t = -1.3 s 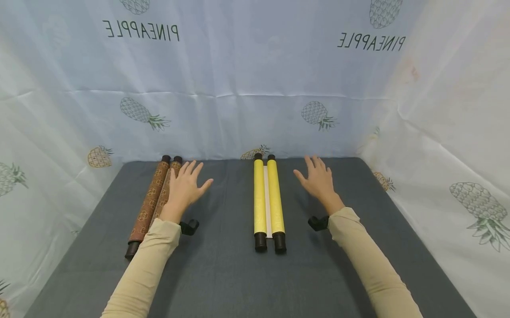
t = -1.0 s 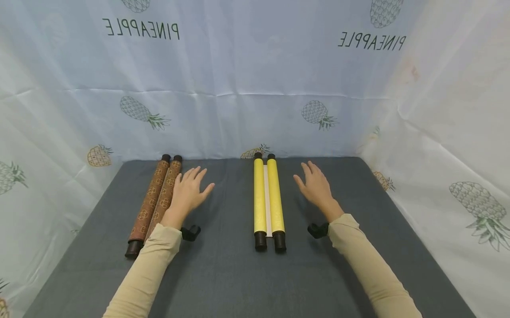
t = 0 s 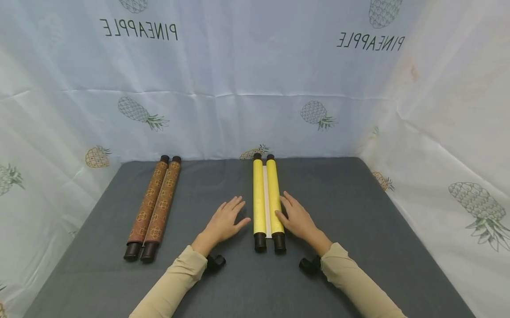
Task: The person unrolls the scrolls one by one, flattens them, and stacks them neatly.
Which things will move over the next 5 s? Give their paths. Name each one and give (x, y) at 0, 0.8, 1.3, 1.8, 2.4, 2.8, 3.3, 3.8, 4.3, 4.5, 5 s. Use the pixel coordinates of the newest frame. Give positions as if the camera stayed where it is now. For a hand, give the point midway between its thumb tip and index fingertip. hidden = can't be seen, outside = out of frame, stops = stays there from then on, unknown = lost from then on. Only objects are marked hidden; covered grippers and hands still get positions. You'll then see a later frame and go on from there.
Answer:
left hand: (247, 213) (261, 219) (257, 220) (257, 224) (259, 227) (254, 224) (249, 222) (244, 222) (243, 224) (242, 224) (238, 222)
right hand: (278, 206) (273, 214) (276, 217) (278, 221) (282, 219) (284, 219) (285, 220) (287, 219) (287, 222) (288, 221) (292, 220)

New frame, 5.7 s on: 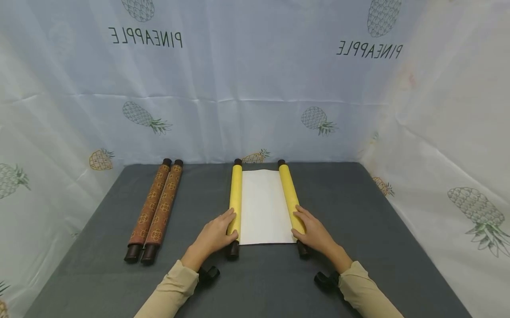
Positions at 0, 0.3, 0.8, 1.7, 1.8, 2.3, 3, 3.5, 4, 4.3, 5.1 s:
left hand: (235, 225) (235, 228) (231, 226) (225, 224) (225, 224) (224, 225) (222, 225) (218, 226) (219, 227) (217, 227) (211, 223)
right hand: (294, 224) (294, 225) (298, 224) (303, 222) (303, 221) (304, 221) (309, 221) (310, 221) stops

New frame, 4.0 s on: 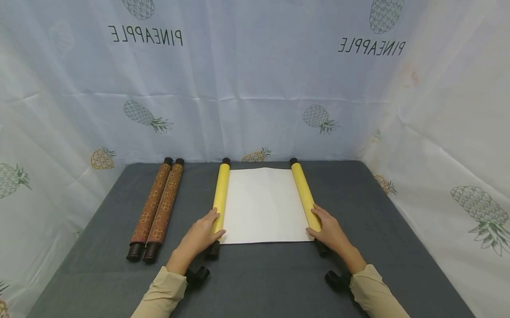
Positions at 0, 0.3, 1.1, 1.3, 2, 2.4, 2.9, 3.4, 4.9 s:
left hand: (220, 226) (219, 226) (212, 222) (212, 221) (208, 221) (208, 223) (205, 221) (201, 221) (200, 223)
right hand: (312, 221) (313, 221) (316, 220) (316, 220) (316, 219) (317, 219) (320, 218) (320, 218) (325, 220)

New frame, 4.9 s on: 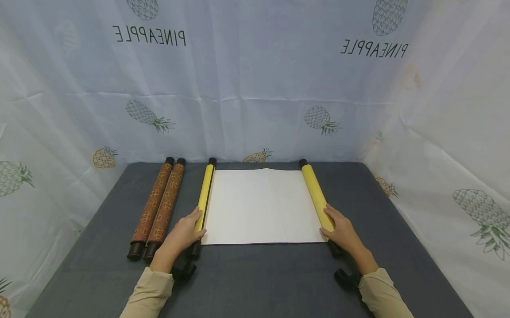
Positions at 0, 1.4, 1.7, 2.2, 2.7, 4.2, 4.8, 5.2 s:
left hand: (201, 223) (194, 223) (192, 223) stops
right hand: (326, 222) (330, 219) (334, 219) (333, 219) (333, 221) (340, 219) (342, 219) (344, 219)

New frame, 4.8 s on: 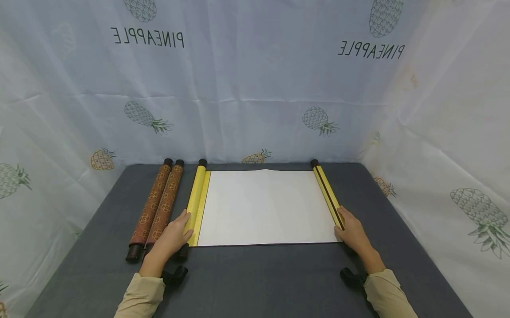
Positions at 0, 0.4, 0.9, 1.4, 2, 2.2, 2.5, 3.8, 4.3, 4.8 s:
right hand: (340, 220) (343, 220) (344, 219) (345, 220) (350, 220) (351, 220) (353, 220) (345, 216) (328, 218) (291, 218)

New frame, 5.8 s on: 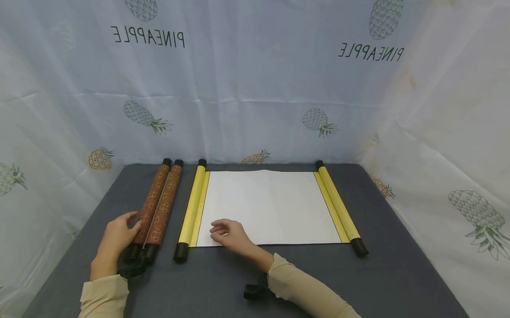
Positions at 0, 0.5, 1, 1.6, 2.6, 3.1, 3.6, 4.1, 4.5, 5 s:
brown patterned scroll: (159, 207) (159, 207) (159, 207) (159, 208) (163, 205) (177, 200) (192, 199) (215, 199) (229, 200) (249, 200)
left hand: (134, 220) (132, 222) (134, 226) (135, 233) (145, 232) (162, 229) (181, 229) (205, 229) (222, 229) (244, 227)
right hand: (209, 233) (181, 230) (155, 240) (149, 247) (162, 242) (180, 236) (202, 237) (224, 238) (241, 238) (261, 238)

